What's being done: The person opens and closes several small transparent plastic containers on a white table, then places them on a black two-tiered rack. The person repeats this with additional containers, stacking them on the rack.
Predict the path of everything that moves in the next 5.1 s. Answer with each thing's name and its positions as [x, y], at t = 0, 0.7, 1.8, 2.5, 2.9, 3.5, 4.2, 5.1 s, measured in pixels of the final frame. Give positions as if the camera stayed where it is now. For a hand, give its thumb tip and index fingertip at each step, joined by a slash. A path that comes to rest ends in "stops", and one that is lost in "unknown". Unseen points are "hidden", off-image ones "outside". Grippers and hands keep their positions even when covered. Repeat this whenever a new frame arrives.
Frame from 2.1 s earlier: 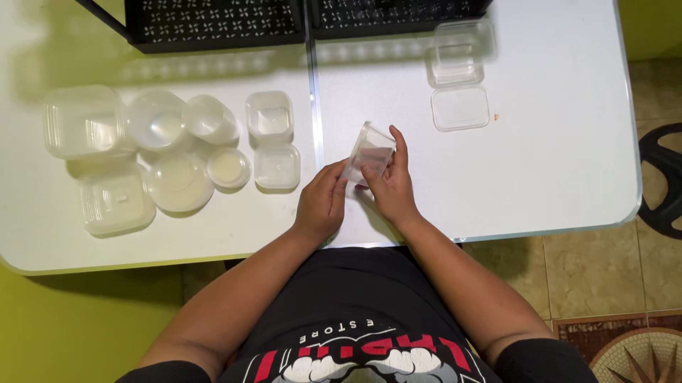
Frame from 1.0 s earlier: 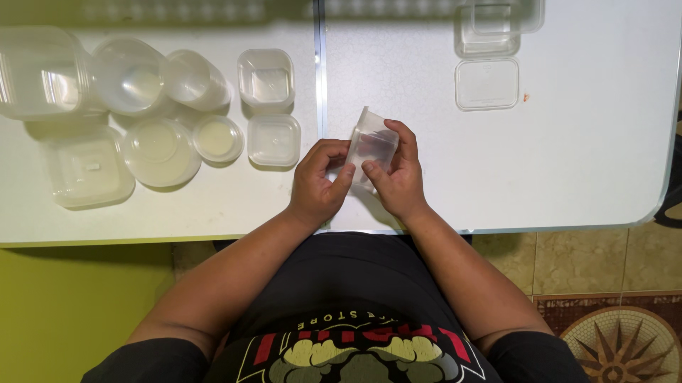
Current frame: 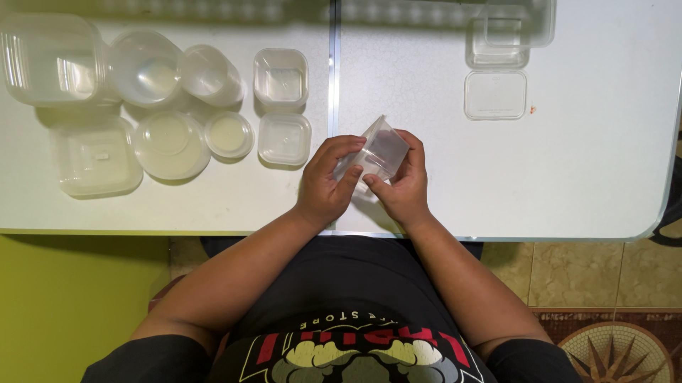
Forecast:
small clear rectangular plastic lid: [360, 152] [361, 152] [364, 145] [364, 145] [364, 146] [364, 143] [370, 141] [361, 146]
right hand: [363, 177]/[392, 132] [384, 171]/[390, 129] [377, 168]/[392, 124] [371, 172]/[389, 128] [392, 166]/[399, 124] [386, 161]/[403, 120] [380, 165]/[407, 124] [385, 169]/[396, 122]

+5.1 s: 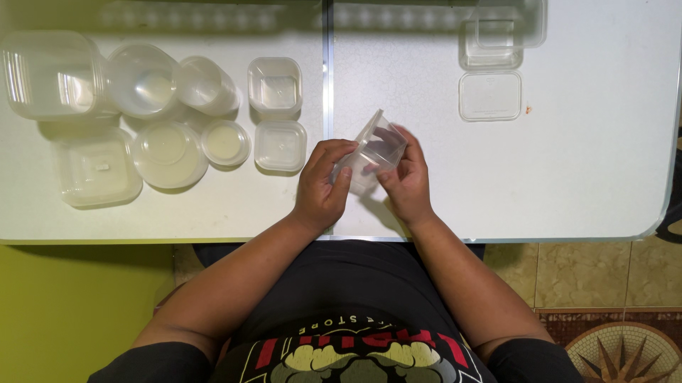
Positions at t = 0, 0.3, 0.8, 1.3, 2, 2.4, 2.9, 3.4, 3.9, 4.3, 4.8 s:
left hand: [347, 169]/[355, 147] [355, 168]/[352, 146] [366, 178]/[357, 153] [357, 173]/[358, 153] [353, 171]/[354, 151] [345, 166]/[352, 145] [350, 165]/[350, 150] [342, 164]/[348, 142] [357, 168]/[351, 152] [357, 169]/[356, 147] [362, 174]/[356, 148]
right hand: [380, 172]/[391, 125] [382, 173]/[386, 130] [383, 168]/[383, 134] [374, 173]/[385, 130] [367, 176]/[384, 127] [370, 178]/[388, 127] [366, 177]/[386, 128] [364, 178]/[390, 124] [374, 165]/[401, 126] [383, 160]/[407, 119] [375, 163]/[403, 115]

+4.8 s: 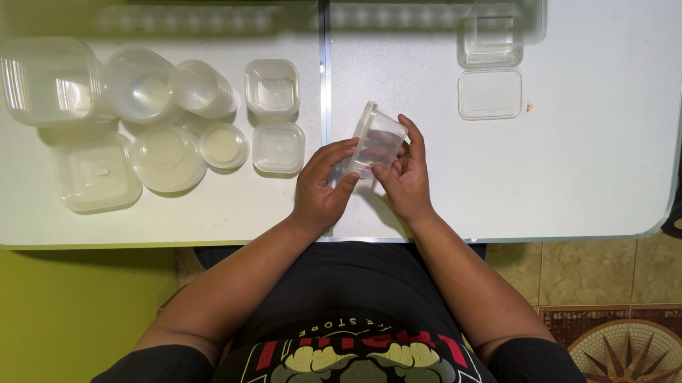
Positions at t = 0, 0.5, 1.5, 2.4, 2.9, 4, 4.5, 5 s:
small clear rectangular plastic container: [379, 143] [380, 143] [377, 145] [380, 150] [379, 149] [369, 154] stops
small clear rectangular plastic lid: [359, 139] [360, 139] [357, 141] [359, 143] [354, 145] [345, 151] stops
left hand: [360, 175]/[354, 149] [355, 170]/[354, 148] [345, 164]/[352, 147] [351, 166]/[352, 151] [349, 168]/[351, 147] stops
right hand: [374, 164]/[401, 116] [378, 159]/[400, 117] [375, 162]/[397, 120] [369, 166]/[395, 126] [363, 175]/[395, 122] [354, 184]/[377, 133] stops

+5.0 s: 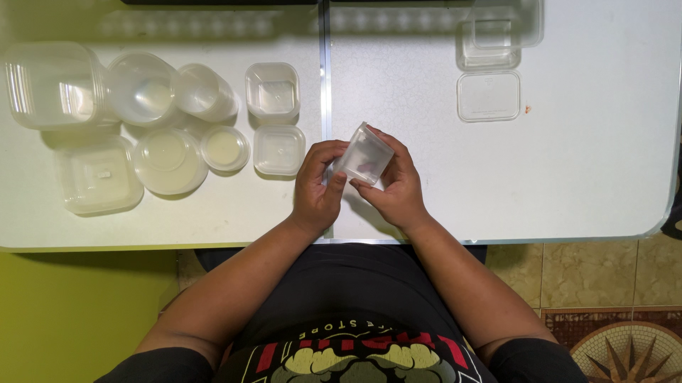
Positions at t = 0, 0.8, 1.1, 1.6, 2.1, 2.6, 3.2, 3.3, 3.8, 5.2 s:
left hand: [345, 170]/[347, 151] [356, 182]/[351, 155] [353, 179]/[353, 154] [346, 174]/[352, 155] [348, 172]/[345, 153] [349, 174]/[345, 150] [350, 188]/[348, 133] [348, 186]/[348, 135] [345, 185]/[348, 134] [344, 173]/[348, 151]
right hand: [353, 186]/[375, 134] [370, 180]/[391, 132] [367, 180]/[388, 133] [369, 180]/[386, 134] [356, 188]/[376, 136] [360, 189]/[379, 135] [373, 183]/[377, 137] [373, 183]/[376, 137] [374, 181]/[376, 137] [352, 189]/[372, 143]

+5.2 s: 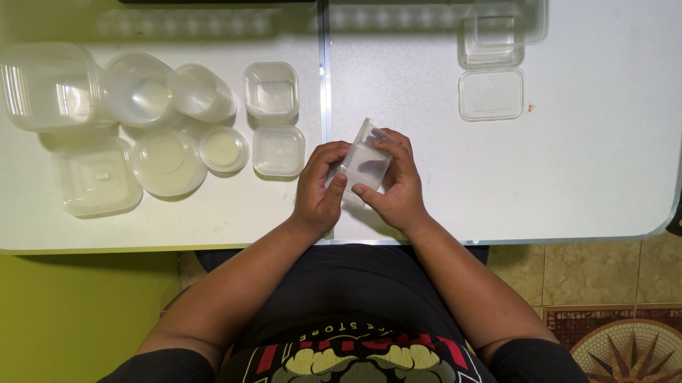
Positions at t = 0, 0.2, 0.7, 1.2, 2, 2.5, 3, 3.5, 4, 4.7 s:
left hand: [345, 173]/[349, 151] [341, 171]/[348, 152] [339, 170]/[349, 154] [336, 170]/[348, 154] [332, 170]/[348, 154] [331, 169]/[347, 155] [341, 172]/[349, 150] [352, 179]/[355, 155] [344, 170]/[354, 154] [342, 172]/[348, 153]
right hand: [353, 189]/[373, 142] [353, 189]/[371, 144] [353, 190]/[372, 145] [351, 192]/[371, 147] [351, 192]/[369, 148] [351, 192]/[370, 148] [376, 171]/[390, 130] [373, 168]/[387, 131] [370, 168]/[384, 133] [366, 176]/[389, 131]

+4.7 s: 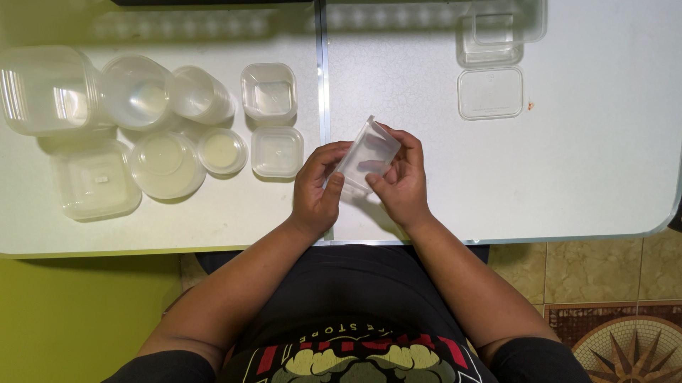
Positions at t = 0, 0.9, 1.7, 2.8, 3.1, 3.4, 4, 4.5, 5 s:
small clear rectangular plastic container: [372, 155] [371, 165] [377, 165] [381, 157] [386, 160] [387, 161] [388, 164] [384, 161] [396, 153]
small clear rectangular plastic lid: [351, 152] [347, 164] [344, 168] [340, 151] [341, 156] [337, 158] [330, 152] [342, 160] [356, 166]
left hand: [341, 171]/[348, 152] [356, 204]/[350, 141] [343, 200]/[345, 142] [334, 168]/[336, 144] [343, 169]/[343, 150] [342, 168]/[344, 146] [333, 165]/[341, 145] [349, 172]/[348, 147] [351, 171]/[356, 158]
right hand: [366, 175]/[389, 130] [370, 192]/[383, 126] [382, 187]/[389, 125] [386, 178]/[398, 121] [403, 173]/[400, 121] [409, 179]/[394, 124] [419, 177]/[393, 125] [395, 180]/[394, 125] [419, 166]/[411, 131]

